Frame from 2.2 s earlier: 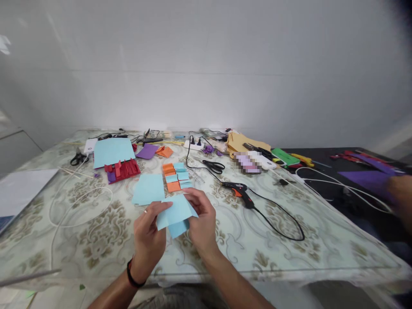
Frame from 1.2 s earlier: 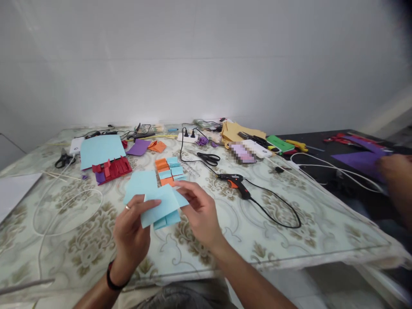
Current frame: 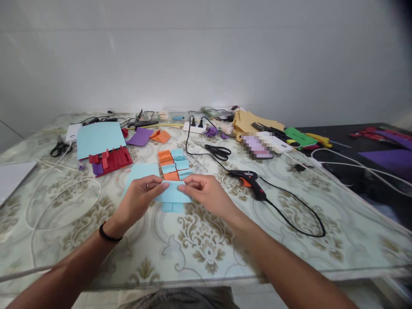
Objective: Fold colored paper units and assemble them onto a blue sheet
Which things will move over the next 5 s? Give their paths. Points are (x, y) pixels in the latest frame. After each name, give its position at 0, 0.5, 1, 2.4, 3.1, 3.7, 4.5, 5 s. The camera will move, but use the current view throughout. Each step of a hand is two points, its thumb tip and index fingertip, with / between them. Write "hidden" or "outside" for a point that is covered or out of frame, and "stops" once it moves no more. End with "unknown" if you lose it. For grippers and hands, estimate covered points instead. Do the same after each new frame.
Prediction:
light blue folded paper: (173, 195) (173, 198) (175, 193) (173, 208) (173, 212) (173, 194) (177, 199) (177, 186)
left hand: (170, 184)/(167, 188) (169, 185)/(170, 189) (174, 192)/(171, 193) (173, 194)/(171, 203) (176, 196)/(172, 205) (173, 194)/(170, 192) (172, 198)/(170, 203) (173, 192)/(168, 189)
right hand: (177, 187)/(185, 193) (177, 185)/(181, 192) (178, 187)/(181, 192) (175, 192)/(178, 195) (174, 196)/(178, 202) (179, 187)/(183, 188) (177, 188)/(181, 194) (176, 199)/(175, 188)

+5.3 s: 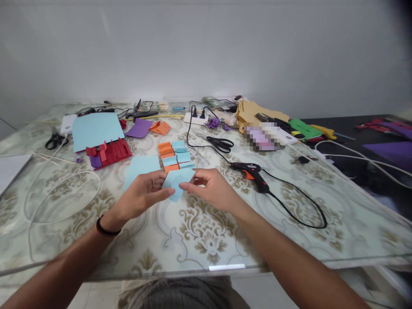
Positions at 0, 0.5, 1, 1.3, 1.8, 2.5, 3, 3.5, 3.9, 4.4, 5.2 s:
light blue folded paper: (176, 183) (174, 188) (174, 184) (177, 184) (178, 190) (180, 193) (180, 192) (179, 198) (181, 203) (170, 174) (177, 179)
left hand: (177, 190)/(176, 189) (175, 185)/(163, 195) (178, 189)/(174, 187) (171, 180)/(171, 190) (171, 180)/(169, 183) (171, 184)/(173, 183) (174, 183)/(175, 183) (174, 186)/(174, 191) (177, 191)/(174, 197) (161, 169)/(158, 174) (168, 179)/(166, 174)
right hand: (179, 185)/(188, 191) (173, 187)/(187, 197) (172, 186)/(185, 191) (173, 188)/(178, 182) (183, 181)/(181, 179) (185, 182)/(176, 183) (178, 185)/(177, 177) (177, 185)/(177, 190) (177, 187)/(179, 194) (193, 174)/(187, 163) (175, 196)/(175, 197)

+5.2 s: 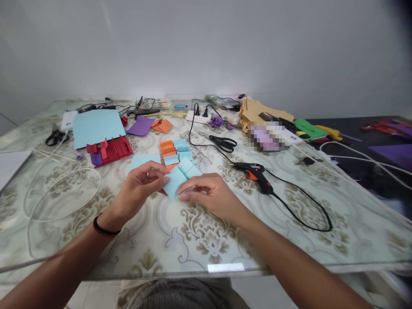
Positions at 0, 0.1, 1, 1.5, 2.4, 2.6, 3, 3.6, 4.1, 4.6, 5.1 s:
light blue folded paper: (180, 179) (179, 178) (175, 189) (172, 188) (173, 187) (172, 188) (175, 195) (180, 192) (184, 186) (181, 184) (181, 189)
left hand: (170, 178)/(168, 173) (172, 181)/(170, 168) (179, 186)/(175, 195) (176, 184)/(173, 195) (176, 184)/(173, 194) (174, 184)/(176, 179) (179, 187)/(177, 185) (171, 188)/(176, 173) (173, 191)/(179, 174) (173, 193)/(177, 167) (174, 177)/(172, 180)
right hand: (177, 196)/(177, 196) (177, 193)/(181, 190) (178, 185)/(187, 196) (178, 187)/(188, 200) (180, 184)/(183, 194) (181, 186)/(185, 196) (180, 186)/(183, 191) (187, 181)/(183, 162) (191, 179)/(188, 177) (192, 184)/(187, 171) (184, 181)/(185, 178)

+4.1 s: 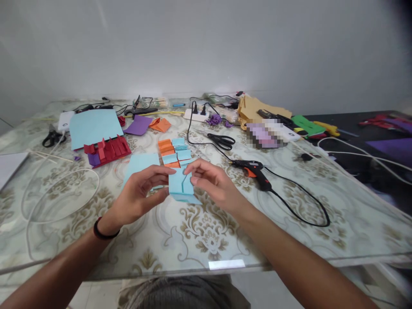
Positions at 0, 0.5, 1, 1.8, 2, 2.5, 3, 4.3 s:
light blue folded paper: (182, 185) (179, 183) (180, 188) (177, 190) (177, 190) (173, 192) (175, 194) (172, 198)
left hand: (171, 190)/(177, 173) (171, 192)/(175, 166) (171, 176)/(170, 179) (175, 180)/(165, 183) (177, 181)/(165, 183) (178, 185)/(171, 185) (180, 188)/(174, 185) (175, 187)/(171, 189)
right hand: (188, 178)/(186, 175) (189, 183)/(185, 170) (182, 180)/(183, 176) (180, 178)/(187, 182) (179, 178)/(187, 182) (177, 182)/(183, 186) (176, 184)/(185, 184) (178, 187)/(185, 182)

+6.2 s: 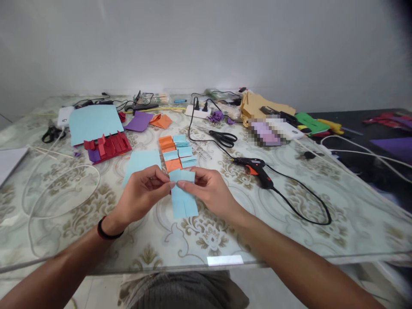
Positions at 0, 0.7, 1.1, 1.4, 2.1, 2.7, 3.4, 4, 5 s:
light blue folded paper: (183, 193) (182, 192) (178, 191) (177, 191) (174, 192) (173, 194) (170, 199) (172, 203) (179, 194)
left hand: (179, 186)/(169, 187) (181, 187)/(174, 187) (172, 180)/(166, 194) (175, 180)/(172, 178) (174, 180)/(168, 172) (176, 183)/(164, 194) (178, 190)/(172, 199) (179, 193)/(168, 207) (179, 185)/(175, 191)

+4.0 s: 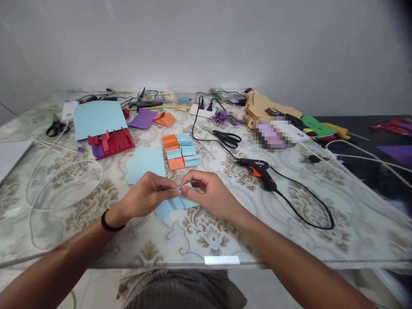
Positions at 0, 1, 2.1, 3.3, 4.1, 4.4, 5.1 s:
light blue folded paper: (175, 201) (183, 192) (174, 174) (182, 184) (179, 182) (178, 183) (174, 186)
left hand: (183, 191)/(171, 204) (183, 183)/(179, 189) (171, 169)/(168, 159) (176, 177)/(176, 173) (170, 180)/(176, 176) (171, 178)/(179, 171) (174, 181)/(179, 180)
right hand: (180, 188)/(183, 190) (181, 181)/(189, 188) (189, 187)/(175, 171) (184, 184)/(181, 180) (183, 185)/(179, 174) (181, 178)/(180, 173) (183, 186)/(177, 184)

